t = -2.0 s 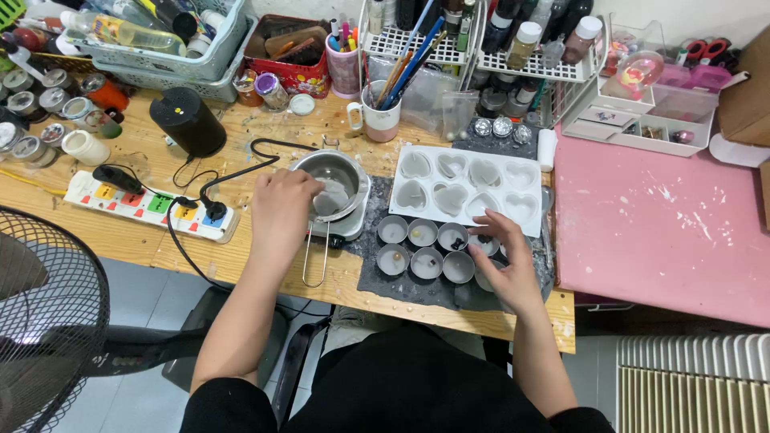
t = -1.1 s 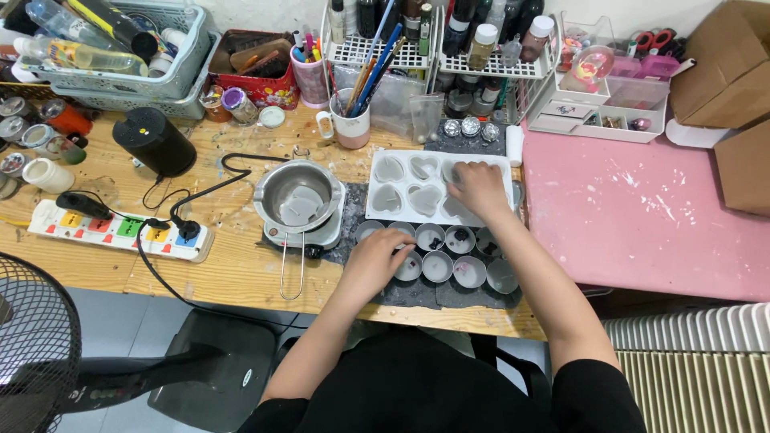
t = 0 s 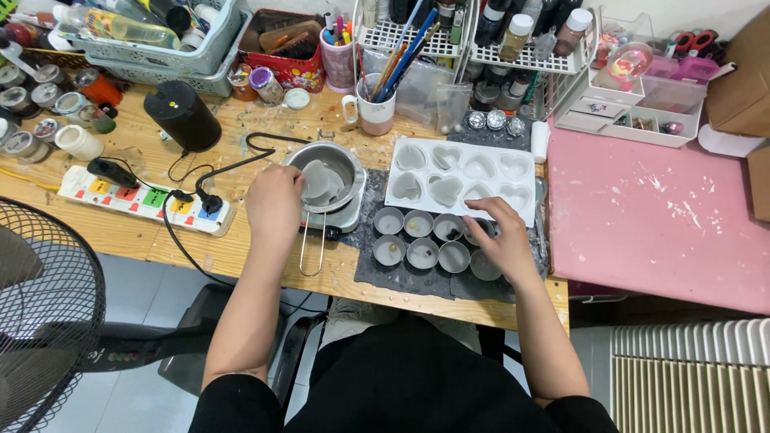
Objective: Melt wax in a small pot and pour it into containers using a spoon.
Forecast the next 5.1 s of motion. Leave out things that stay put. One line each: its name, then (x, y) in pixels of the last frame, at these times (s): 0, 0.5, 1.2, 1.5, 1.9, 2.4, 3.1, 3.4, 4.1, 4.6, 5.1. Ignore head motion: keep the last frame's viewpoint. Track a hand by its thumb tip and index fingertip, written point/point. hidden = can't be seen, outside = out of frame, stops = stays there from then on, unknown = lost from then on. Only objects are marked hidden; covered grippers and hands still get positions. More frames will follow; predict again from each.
metal spoon: (540, 216) (540, 216) (540, 216) (537, 192) (525, 186) (299, 105) (195, 151) (186, 134) (231, 153) (234, 155) (254, 164)
left hand: (303, 179)/(298, 178) (319, 192)/(316, 186) (323, 255)/(328, 253) (335, 255)/(343, 253) (341, 255)/(347, 257) (323, 247)/(336, 257) (321, 253)/(326, 266) (321, 252)/(326, 265) (323, 250)/(326, 262) (322, 247)/(328, 259) (314, 241)/(325, 255)
right hand: (466, 220)/(468, 204) (463, 207)/(463, 195) (557, 233)/(557, 227) (538, 229)/(544, 229) (541, 222)/(548, 227) (499, 178)/(503, 174) (329, 198)/(323, 189) (336, 183)/(334, 177) (335, 196)/(327, 183) (323, 186)/(325, 180) (333, 207)/(334, 201)

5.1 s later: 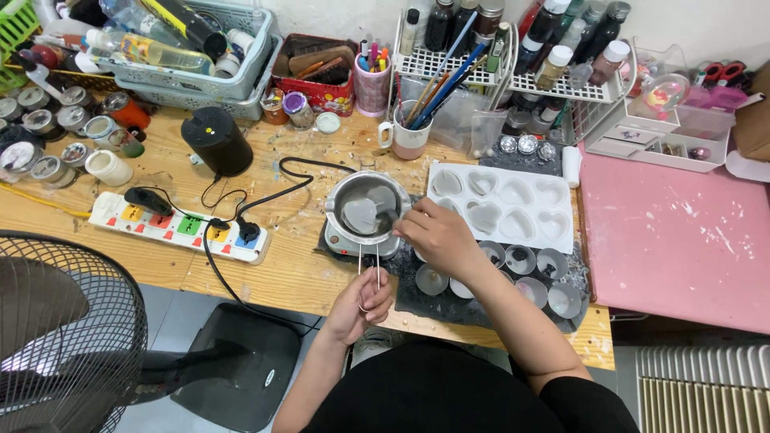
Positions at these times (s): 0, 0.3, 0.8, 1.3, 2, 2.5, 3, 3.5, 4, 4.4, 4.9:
metal spoon: (389, 220) (381, 208) (378, 206) (386, 216) (383, 204) (385, 200) (382, 224) (384, 198) (385, 196) (394, 194) (391, 221)
right hand: (397, 238)/(399, 232) (390, 223)/(390, 213) (386, 224)/(387, 218) (391, 212)/(398, 214) (388, 215)/(392, 210) (406, 199)/(403, 201) (394, 229)/(396, 226) (394, 204)/(395, 201) (399, 193)/(398, 193) (424, 187)/(415, 191) (412, 223)/(411, 223)

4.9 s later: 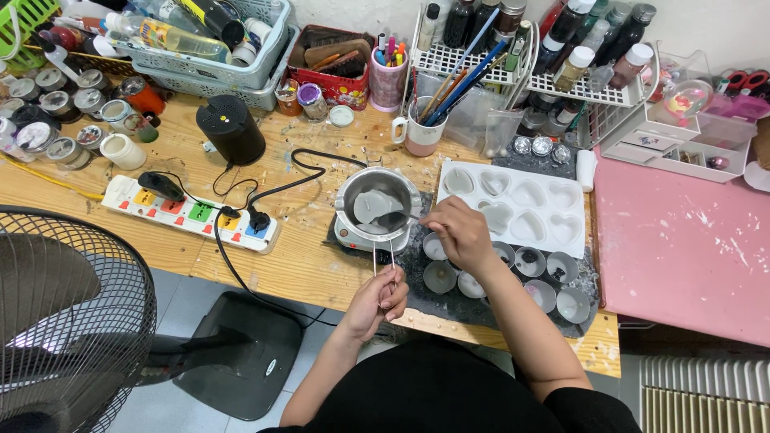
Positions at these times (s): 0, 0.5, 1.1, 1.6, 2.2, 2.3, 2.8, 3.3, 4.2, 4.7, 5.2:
metal spoon: (405, 218) (395, 220) (396, 209) (393, 201) (397, 212) (388, 221) (380, 205) (394, 201) (377, 210) (387, 201) (395, 215)
right hand: (427, 221)/(426, 221) (425, 217)/(420, 220) (402, 227)/(408, 221) (397, 222)/(400, 211) (418, 200)/(419, 201) (403, 219)/(405, 219) (392, 220)/(390, 214) (402, 215)/(404, 206) (397, 221)/(393, 215) (401, 219)/(400, 210) (405, 220)/(403, 210)

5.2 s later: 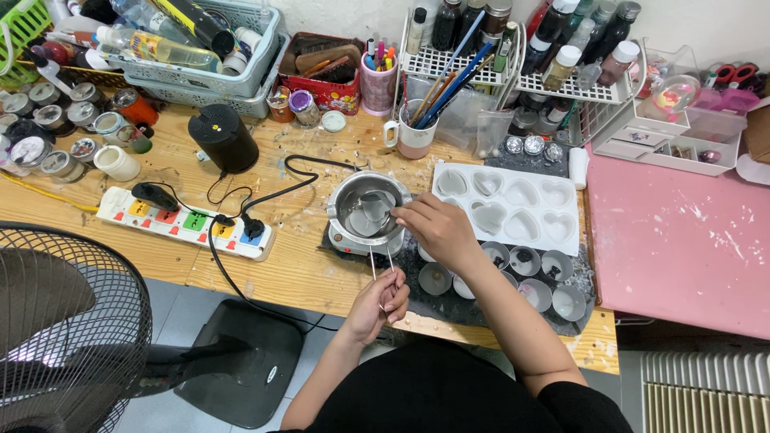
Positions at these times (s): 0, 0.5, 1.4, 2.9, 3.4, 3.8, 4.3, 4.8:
right hand: (398, 221)/(396, 211) (406, 214)/(405, 208) (407, 224)/(404, 221) (400, 222)/(398, 209) (408, 217)/(412, 218) (399, 229)/(398, 225) (404, 219)/(403, 211) (412, 235)/(408, 232)

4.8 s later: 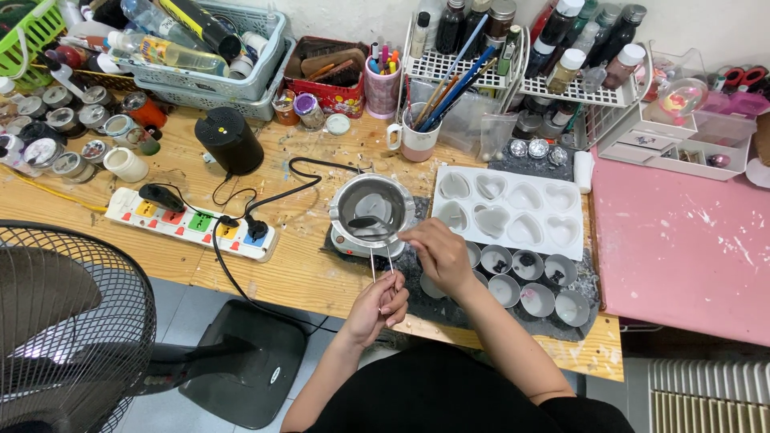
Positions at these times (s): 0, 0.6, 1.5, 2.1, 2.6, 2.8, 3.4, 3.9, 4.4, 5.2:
metal spoon: (380, 229) (394, 234) (396, 228) (394, 208) (377, 209) (392, 213) (388, 234) (387, 232) (401, 216) (395, 223)
right hand: (411, 237)/(407, 234) (424, 244)/(423, 242) (406, 231)/(408, 229) (402, 220)/(404, 213) (391, 227)/(390, 220) (402, 221)/(404, 215) (401, 250)/(401, 242) (412, 248)/(409, 240) (424, 229)/(421, 224) (408, 227)/(410, 224)

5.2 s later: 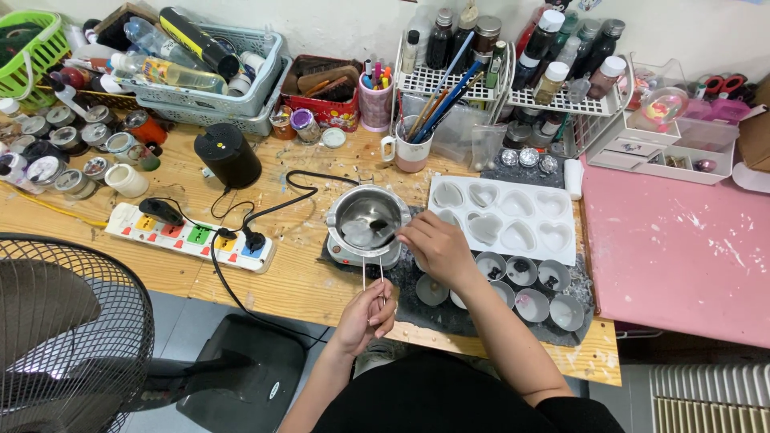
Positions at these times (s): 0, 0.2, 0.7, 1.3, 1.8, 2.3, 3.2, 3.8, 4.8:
metal spoon: (387, 231) (383, 237) (381, 218) (377, 243) (384, 218) (389, 220) (376, 240) (364, 225) (384, 229)
right hand: (401, 235)/(402, 232) (397, 241)/(400, 238) (394, 233)/(393, 225) (396, 244)/(395, 241) (400, 234)/(399, 225) (398, 234)/(398, 225) (394, 245)/(392, 241) (381, 240)/(379, 234) (410, 219)/(404, 219)

